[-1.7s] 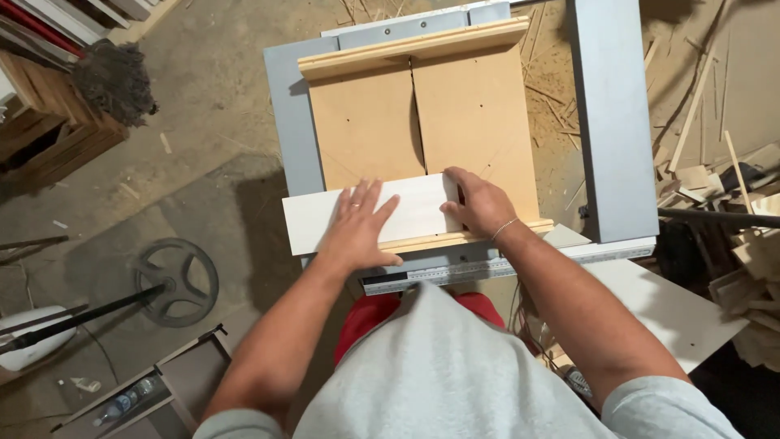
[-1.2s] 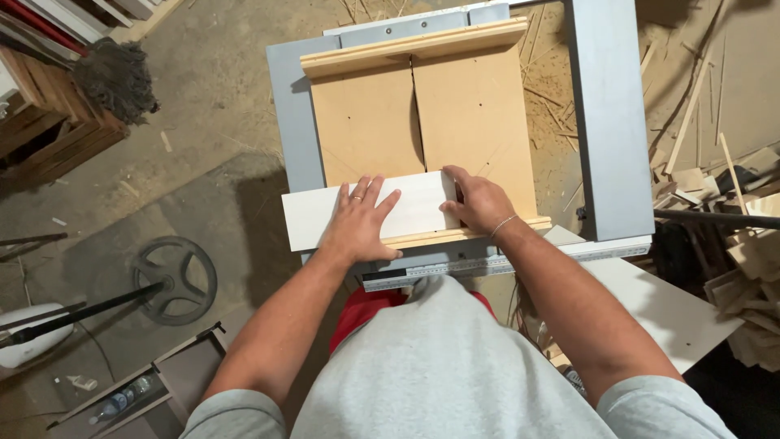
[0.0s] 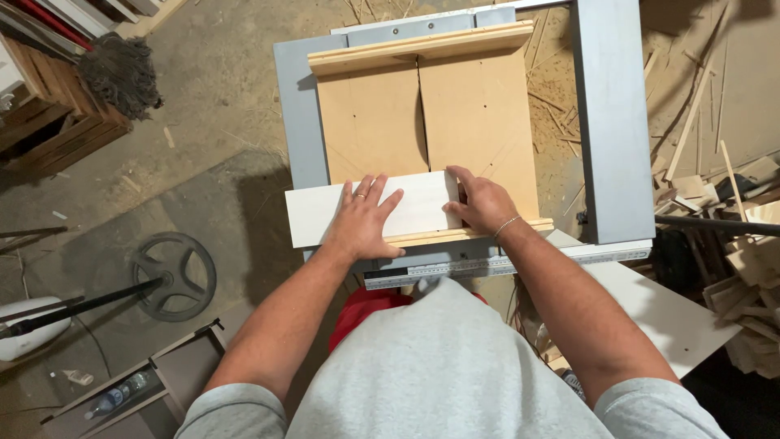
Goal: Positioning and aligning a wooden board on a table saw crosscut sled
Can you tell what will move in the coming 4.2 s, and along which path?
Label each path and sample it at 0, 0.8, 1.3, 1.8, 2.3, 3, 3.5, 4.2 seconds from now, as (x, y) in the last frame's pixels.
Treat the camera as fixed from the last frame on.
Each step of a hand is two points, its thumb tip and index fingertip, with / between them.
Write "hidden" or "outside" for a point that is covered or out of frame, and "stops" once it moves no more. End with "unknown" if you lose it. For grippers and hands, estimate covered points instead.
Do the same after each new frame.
wooden crosscut sled: (425, 134) (425, 134) (426, 131) (430, 133) (428, 134) (427, 127) (425, 123) (424, 116)
white board: (373, 210) (372, 207) (373, 208) (377, 208) (375, 208) (373, 202) (371, 196) (370, 190)
left hand: (398, 256)/(400, 194) (394, 253)/(399, 193) (397, 252)/(401, 192) (398, 252)/(404, 194) (398, 251)/(402, 193) (396, 245)/(401, 187) (395, 240)/(400, 182) (394, 233)/(399, 175)
right hand: (449, 208)/(450, 169) (455, 231)/(469, 200) (486, 237)/(490, 224) (487, 234)/(491, 224) (486, 235)/(491, 223) (483, 229)/(490, 216) (482, 224)/(488, 212) (482, 219)/(487, 205)

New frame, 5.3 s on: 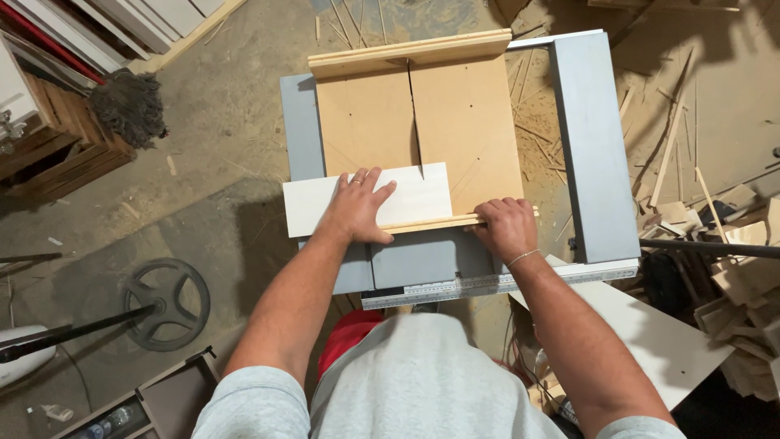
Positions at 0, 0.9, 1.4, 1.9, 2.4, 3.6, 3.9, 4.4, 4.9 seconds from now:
wooden crosscut sled: (418, 132) (416, 125) (416, 120) (416, 115) (414, 110) (414, 99) (412, 96) (411, 92) (411, 88)
white board: hidden (365, 193) (365, 188) (364, 184) (362, 180) (361, 170) (360, 166) (359, 163) (355, 160)
right hand: (473, 228)/(479, 216) (472, 220)/(477, 208) (472, 217)/(477, 204) (471, 212)/(477, 200) (469, 210)/(475, 195) (468, 201)/(474, 186) (468, 197)/(473, 183) (468, 191)/(474, 179) (468, 188)/(472, 176)

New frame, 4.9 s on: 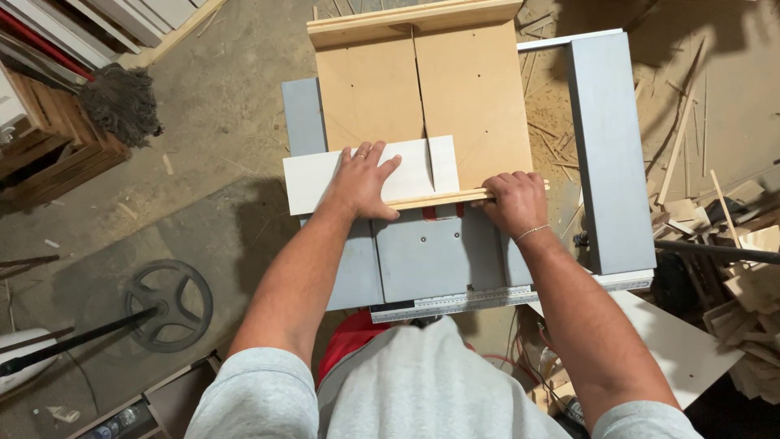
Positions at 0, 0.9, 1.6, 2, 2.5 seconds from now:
wooden crosscut sled: (424, 100) (422, 91) (421, 80) (422, 101) (435, 189)
white board: (366, 177) (357, 168) (354, 155) (357, 176) (370, 263)
small white offcut: hidden (442, 154) (442, 154) (442, 154) (458, 262)
left hand: (395, 219)/(399, 161) (394, 209)/(398, 152) (392, 195)/(395, 139) (397, 217)/(398, 159) (412, 306)/(410, 243)
right hand: (482, 203)/(487, 191) (483, 193)/(487, 182) (478, 182)/(484, 169) (481, 201)/(487, 187) (466, 264)/(487, 259)

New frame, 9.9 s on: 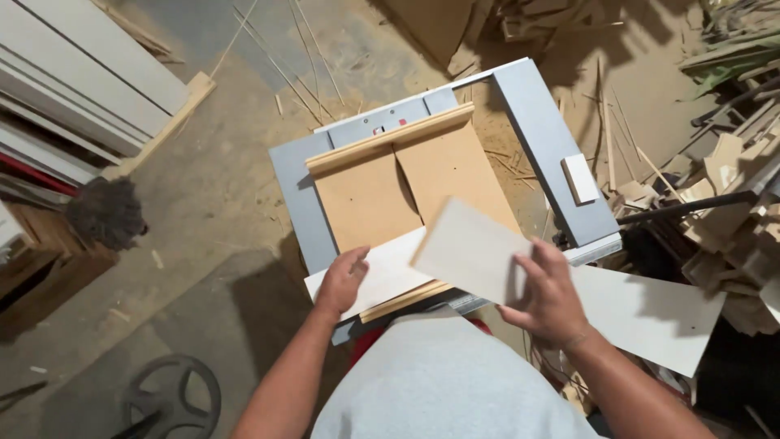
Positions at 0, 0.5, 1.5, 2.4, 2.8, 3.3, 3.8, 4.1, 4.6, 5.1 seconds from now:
white board: (372, 274) (332, 288) (311, 274) (249, 315) (181, 337) (275, 302) (360, 276) (369, 274) (377, 277) (411, 276)
longer white board: (478, 254) (422, 277) (357, 288) (366, 273) (374, 267) (386, 271) (384, 262) (383, 256) (380, 246) (420, 265)
left hand: (369, 264)/(368, 249) (317, 280)/(304, 288) (269, 309)/(276, 304) (194, 338)/(204, 341) (122, 391)/(133, 388) (208, 326)/(219, 326) (281, 279)/(290, 286) (315, 286)/(300, 290) (331, 291)/(306, 284) (363, 301)/(332, 285)
right hand: (495, 305)/(514, 253) (450, 310)/(429, 262) (370, 313)/(342, 287) (378, 316)/(354, 266) (393, 292)/(364, 257) (435, 250)/(426, 245) (441, 241)/(442, 239) (431, 246)/(442, 229) (433, 253)/(452, 225) (474, 264)/(498, 221)

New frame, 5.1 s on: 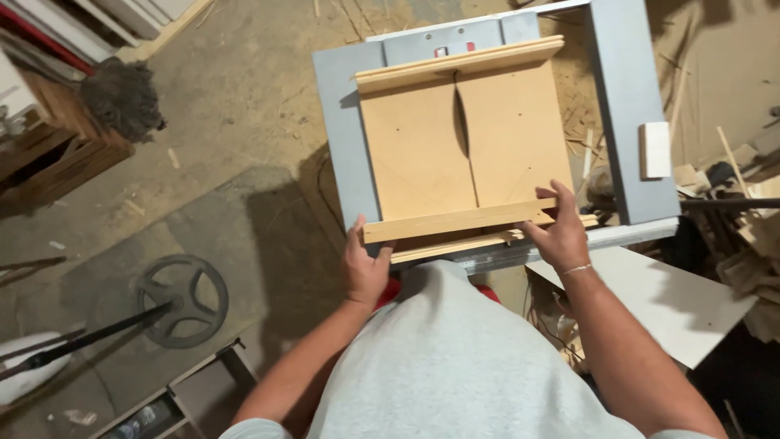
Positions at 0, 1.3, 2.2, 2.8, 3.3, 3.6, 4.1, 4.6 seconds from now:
white board: (451, 224) (437, 225) (442, 229) (443, 228) (440, 229) (437, 229) (440, 229) (433, 233)
left hand: (393, 240)/(362, 218) (386, 242)/(370, 219) (387, 244)/(369, 228) (384, 245)/(372, 232) (383, 244)/(371, 232) (386, 242)/(374, 233) (381, 245)/(370, 231) (380, 248)/(366, 232)
right hand: (520, 224)/(557, 182) (486, 230)/(485, 196) (447, 237)/(432, 222) (443, 232)/(429, 223) stops

